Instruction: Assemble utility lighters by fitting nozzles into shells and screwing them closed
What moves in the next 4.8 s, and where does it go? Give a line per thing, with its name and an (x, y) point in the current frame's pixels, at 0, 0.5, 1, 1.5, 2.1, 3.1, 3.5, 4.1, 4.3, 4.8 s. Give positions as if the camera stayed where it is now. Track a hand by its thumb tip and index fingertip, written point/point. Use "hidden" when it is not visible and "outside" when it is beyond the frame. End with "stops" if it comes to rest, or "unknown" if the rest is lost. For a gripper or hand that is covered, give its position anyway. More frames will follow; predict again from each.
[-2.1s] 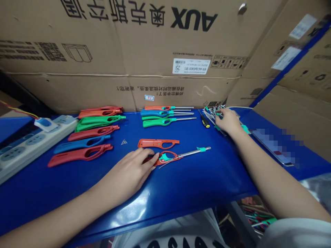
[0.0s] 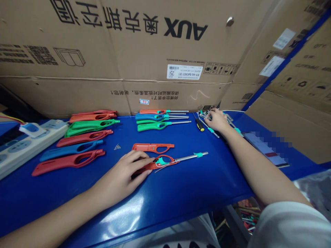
orange lighter body with metal nozzle: (159, 163) (159, 163) (154, 167) (151, 166) (154, 166) (155, 167) stops
small clear gas tank: hidden (199, 109) (148, 162) (141, 154) (142, 158) (144, 167) stops
left hand: (149, 169)/(158, 162) (151, 168)/(158, 155) (148, 164)/(155, 162) (139, 154)/(143, 162) (146, 162)/(151, 159) (151, 167)/(152, 166) (152, 168)/(153, 167) stops
right hand: (205, 119)/(206, 119) (197, 110)/(198, 113) (151, 171)/(149, 172) (161, 174)/(161, 173) (157, 164)/(160, 165) (157, 165)/(156, 167) (158, 164)/(157, 166) (158, 164)/(159, 166) stops

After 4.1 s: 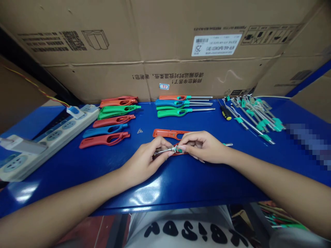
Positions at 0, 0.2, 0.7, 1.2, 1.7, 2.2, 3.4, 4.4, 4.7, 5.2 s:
left hand: (173, 153)/(173, 151) (173, 154)/(173, 152) (175, 153)/(173, 152) (174, 154)/(174, 144) (174, 154)/(179, 150) (175, 156)/(180, 151) (176, 155)/(181, 150) (174, 153)/(176, 148) stops

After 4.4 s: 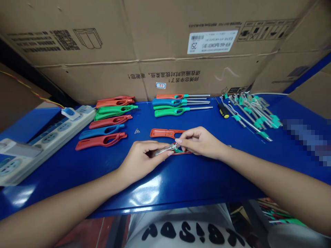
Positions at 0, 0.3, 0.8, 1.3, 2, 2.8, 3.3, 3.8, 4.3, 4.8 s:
left hand: (171, 153)/(174, 148) (172, 151)/(174, 147) (172, 150)/(175, 146) (172, 152)/(175, 150) (166, 154)/(166, 151) (165, 153)/(170, 152) stops
right hand: (173, 145)/(182, 150) (175, 145)/(179, 147) (174, 143)/(179, 147) (173, 146)/(179, 148) (179, 136)/(182, 141) (176, 144)/(173, 144) (176, 150)/(173, 150) (179, 157)/(174, 155) (178, 154)/(174, 154) (178, 155)/(174, 155)

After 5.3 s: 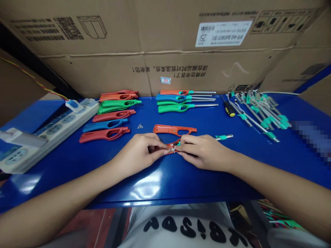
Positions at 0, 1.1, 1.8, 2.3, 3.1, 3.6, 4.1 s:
left hand: (170, 152)/(172, 151) (164, 154)/(171, 151) (164, 154)/(165, 154) (163, 153)/(165, 153) (168, 154)/(180, 148) (168, 154)/(178, 149) (167, 151)/(176, 145)
right hand: (181, 153)/(178, 153) (181, 151)/(177, 150) (181, 152)/(181, 150) (191, 150)/(189, 149) (191, 148)/(190, 149) (191, 147)/(188, 148) (194, 145)/(189, 146)

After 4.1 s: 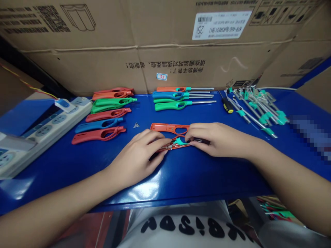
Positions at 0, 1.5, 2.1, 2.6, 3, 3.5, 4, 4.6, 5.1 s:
orange shell cover half: (171, 128) (172, 127) (180, 123) (176, 133) (175, 138) (174, 141) stops
left hand: (165, 151)/(173, 144) (163, 145)/(173, 139) (167, 149)/(176, 139) (162, 142)/(171, 132) (163, 147)/(170, 138) (163, 151)/(168, 138) (165, 149)/(170, 137) (166, 152)/(168, 142) (166, 152)/(168, 142)
right hand: (192, 143)/(187, 145) (190, 139)/(182, 130) (191, 127)/(191, 127) (187, 128)/(183, 125) (186, 144)/(177, 132) (183, 147)/(177, 137) stops

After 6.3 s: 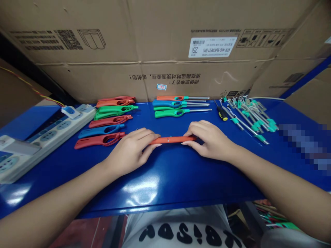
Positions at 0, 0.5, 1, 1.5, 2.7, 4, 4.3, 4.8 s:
orange lighter body with metal nozzle: (173, 141) (172, 138) (171, 141) (168, 144) (168, 145) (165, 140) (164, 137) (166, 144)
orange shell cover half: (172, 138) (171, 137) (170, 140) (166, 142) (167, 143) (165, 138) (163, 136) (165, 142)
left hand: (157, 145)/(162, 140) (160, 145)/(163, 138) (162, 148)/(162, 142) (162, 150)/(166, 137) (168, 153)/(170, 143) (161, 146)/(163, 138) (160, 144)/(161, 136) (164, 150)/(166, 143)
right hand: (184, 142)/(188, 140) (184, 138)/(188, 138) (183, 142)/(188, 141) (181, 152)/(177, 141) (182, 141)/(182, 142) (187, 135)/(186, 122) (190, 130)/(189, 128) (184, 140)/(181, 137)

